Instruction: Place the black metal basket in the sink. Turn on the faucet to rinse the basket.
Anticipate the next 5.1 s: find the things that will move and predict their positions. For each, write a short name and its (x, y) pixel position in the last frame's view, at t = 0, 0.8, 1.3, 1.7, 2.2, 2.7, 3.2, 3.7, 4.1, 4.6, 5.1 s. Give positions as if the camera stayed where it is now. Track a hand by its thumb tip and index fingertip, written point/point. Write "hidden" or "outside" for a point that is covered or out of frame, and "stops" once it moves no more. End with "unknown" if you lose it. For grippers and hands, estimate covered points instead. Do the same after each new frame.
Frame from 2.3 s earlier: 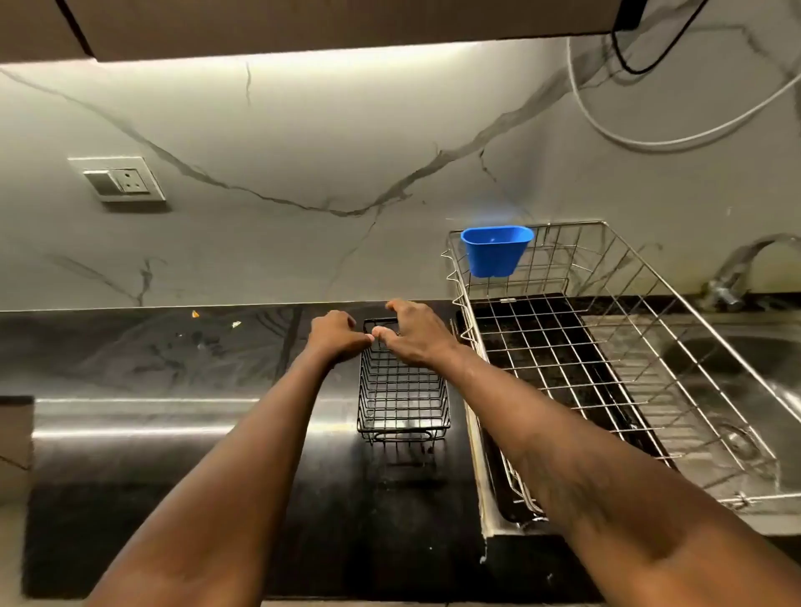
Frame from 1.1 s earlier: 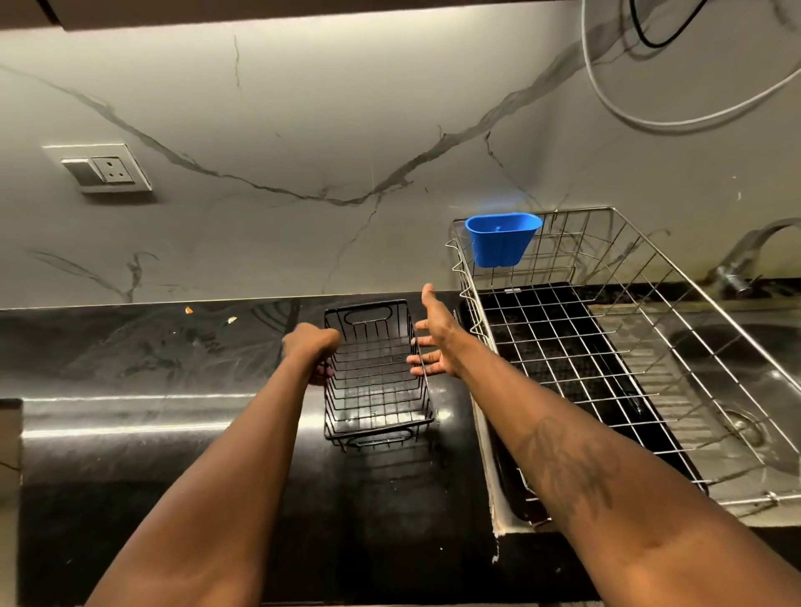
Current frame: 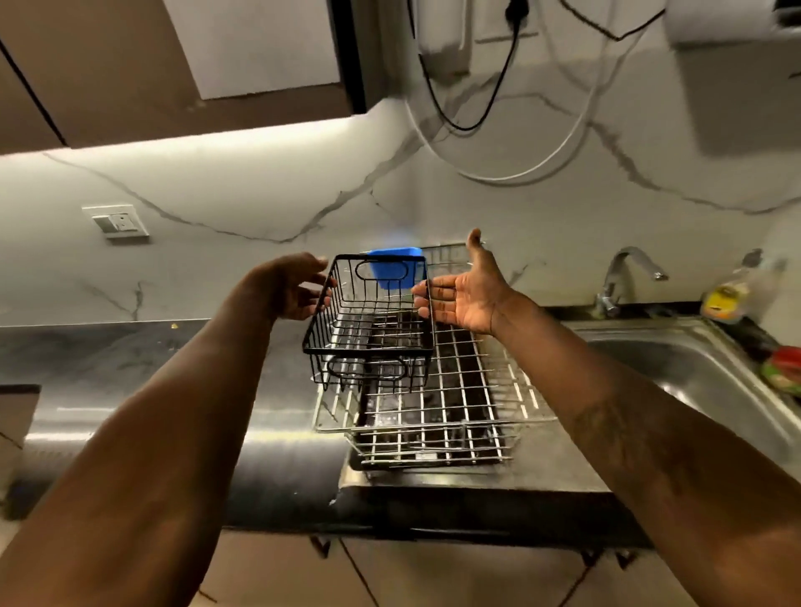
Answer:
black wire basket: (373, 322) (598, 322) (645, 366) (655, 389) (643, 407) (639, 408) (640, 407) (640, 407) (640, 407) (640, 409) (632, 420)
left hand: (331, 263)/(340, 287) (533, 280)/(545, 289) (580, 336)/(593, 342) (603, 367)/(599, 375) (597, 395)/(597, 400) (601, 399)/(595, 402) (635, 297)/(623, 311) (596, 301)/(596, 317) (603, 328)/(602, 338) (598, 381)/(592, 387) (599, 399)/(598, 398)
right hand: (478, 229)/(426, 291) (659, 259)/(621, 298) (677, 319)/(661, 348) (673, 349)/(669, 377) (657, 362)/(654, 385) (656, 359)/(652, 385) (640, 355)/(637, 364) (636, 356)/(632, 364) (633, 356)/(630, 362) (639, 371)/(636, 368) (608, 374)/(601, 371)

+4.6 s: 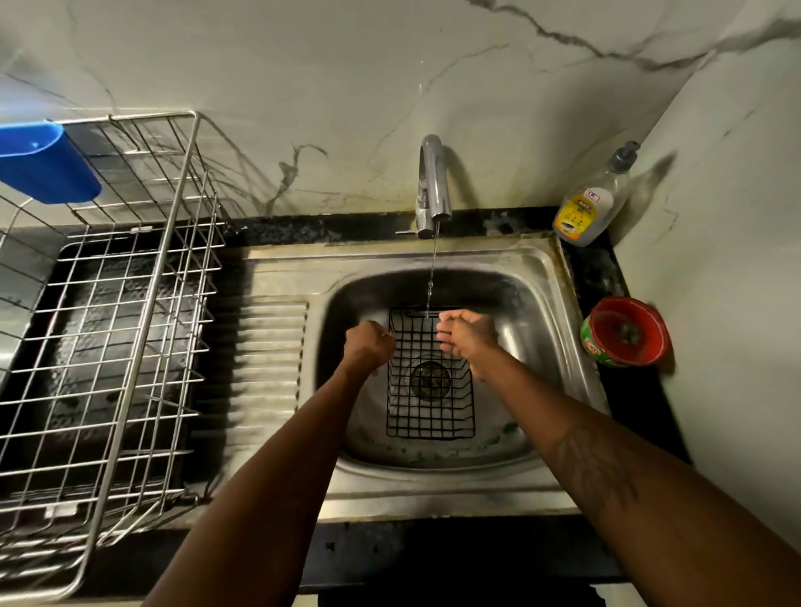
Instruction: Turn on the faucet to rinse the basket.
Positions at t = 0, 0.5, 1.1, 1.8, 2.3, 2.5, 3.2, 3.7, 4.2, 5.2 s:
black wire basket: (431, 374) (432, 374) (436, 380) (444, 376) (442, 377) (441, 381) (442, 380) (446, 380) (442, 378) (437, 375)
left hand: (388, 339)/(385, 342) (397, 352)/(398, 348) (406, 353)/(403, 359) (403, 355)/(406, 357) (403, 355)/(403, 356) (407, 353)/(408, 356) (411, 352)/(410, 353) (410, 354)/(412, 353) (403, 357)/(404, 355) (398, 353)/(399, 356)
right hand: (443, 323)/(439, 320) (421, 313)/(418, 305) (453, 310)/(448, 306) (434, 306)/(429, 302) (446, 309)/(440, 303) (407, 315)/(397, 310) (408, 328)/(402, 323) (406, 335)/(402, 327) (425, 323)/(421, 323) (439, 321)/(431, 313)

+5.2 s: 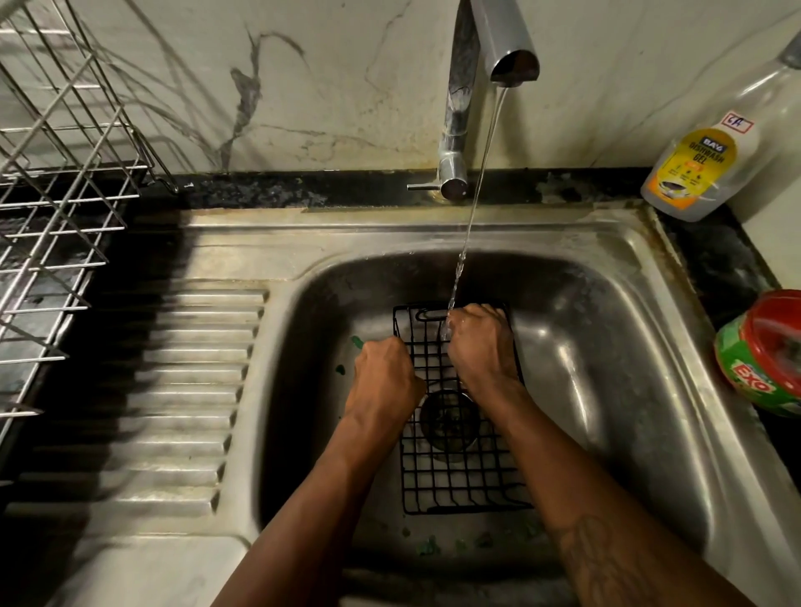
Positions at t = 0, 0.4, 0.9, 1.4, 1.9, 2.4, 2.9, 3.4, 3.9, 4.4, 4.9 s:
black wire basket: (461, 411) (463, 411) (469, 415) (474, 402) (488, 412) (478, 380) (479, 381) (482, 376) (476, 376) (481, 383) (490, 381)
left hand: (402, 376)/(405, 379) (404, 377)/(406, 380) (410, 381)/(412, 381) (428, 345)/(400, 314) (411, 335)/(412, 332) (395, 354)/(396, 358) (395, 354)/(395, 360) (405, 357)/(399, 354) (386, 359)/(385, 362) (398, 361)/(395, 368) (406, 334)/(407, 350)
right hand: (463, 331)/(452, 319) (435, 337)/(436, 332) (448, 334)/(443, 330) (424, 373)/(422, 328) (427, 345)/(419, 333) (446, 317)/(433, 310) (428, 327)/(405, 314) (402, 326)/(384, 319) (509, 328)/(482, 304) (466, 324)/(458, 313) (408, 336)/(393, 329)

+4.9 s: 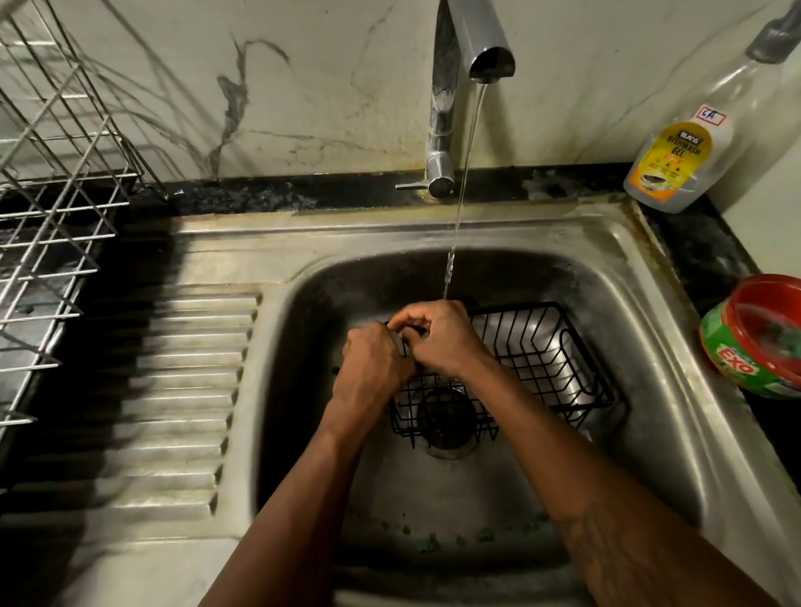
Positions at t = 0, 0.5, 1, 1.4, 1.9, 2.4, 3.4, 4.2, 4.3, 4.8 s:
black wire basket: (484, 375) (482, 371) (475, 370) (449, 369) (459, 369) (471, 371) (451, 368) (421, 398) (429, 400) (474, 402)
left hand: (399, 333)/(401, 348) (400, 360)/(396, 367) (393, 357)/(391, 361) (366, 358)/(363, 363) (376, 359)/(374, 366) (381, 361)/(380, 365) (363, 358)/(363, 363) (406, 339)/(410, 321) (396, 338)/(401, 331) (420, 345)/(422, 354)
right hand: (402, 334)/(387, 328) (448, 341)/(460, 346) (476, 341)/(476, 338) (386, 345)/(390, 344) (418, 343)/(429, 349) (459, 346)/(463, 347) (426, 332)/(429, 331) (429, 349)/(417, 347) (429, 335)/(415, 331) (429, 315)/(413, 306)

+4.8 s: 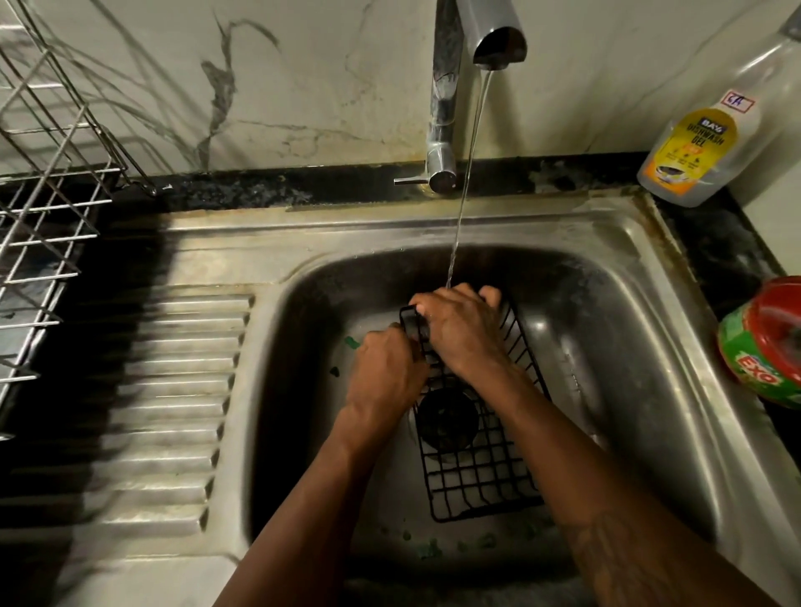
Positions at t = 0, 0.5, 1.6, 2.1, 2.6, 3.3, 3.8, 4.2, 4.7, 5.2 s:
left hand: (420, 347)/(422, 357) (402, 358)/(401, 367) (404, 351)/(401, 361) (405, 349)/(403, 360) (404, 352)/(405, 365) (397, 352)/(396, 362) (400, 346)/(399, 361) (400, 351)/(400, 361) (408, 345)/(406, 357) (411, 347)/(408, 361)
right hand: (430, 315)/(413, 305) (460, 314)/(446, 289) (480, 311)/(455, 286) (486, 305)/(466, 288) (442, 311)/(416, 302) (462, 307)/(445, 293) (416, 354)/(426, 306) (436, 307)/(431, 295) (415, 331)/(403, 329) (421, 339)/(411, 340)

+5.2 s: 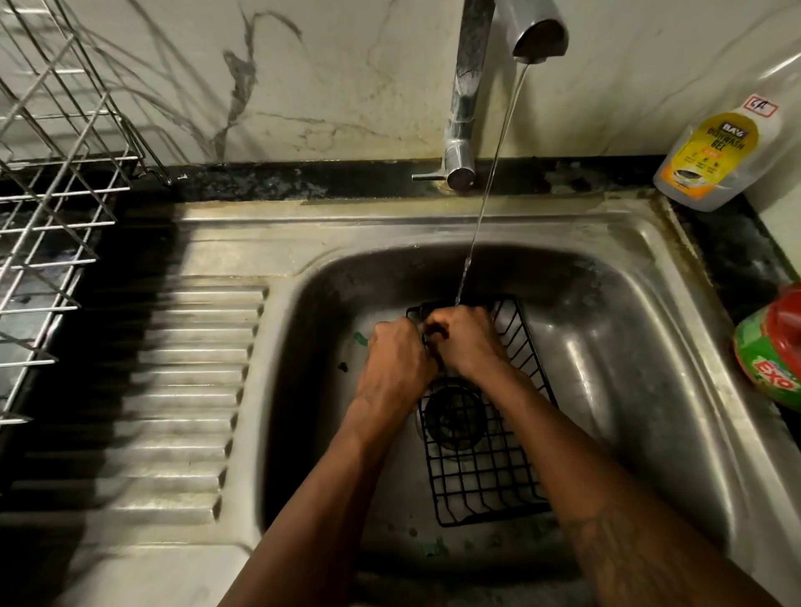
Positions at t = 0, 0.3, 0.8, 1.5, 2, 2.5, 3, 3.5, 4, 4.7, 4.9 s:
black wire basket: (484, 411) (478, 414) (461, 407) (471, 412) (466, 411) (481, 414) (502, 382) (465, 369) (476, 377) (473, 374) (499, 378)
left hand: (422, 344)/(420, 357) (409, 347)/(408, 354) (388, 343)/(396, 350) (403, 353)/(405, 357) (396, 349)/(389, 323) (406, 341)/(403, 336) (421, 340)/(424, 337) (370, 341)/(383, 356) (379, 345)/(392, 359) (383, 351)/(393, 363) (412, 344)/(416, 354)
right hand: (431, 337)/(422, 337) (453, 338)/(449, 340) (454, 319)/(449, 312) (435, 323)/(439, 340) (462, 320)/(462, 292) (425, 321)/(416, 305) (425, 334)/(400, 309) (459, 317)/(438, 303) (509, 317)/(500, 316) (500, 310)/(483, 303) (410, 323)/(401, 324)

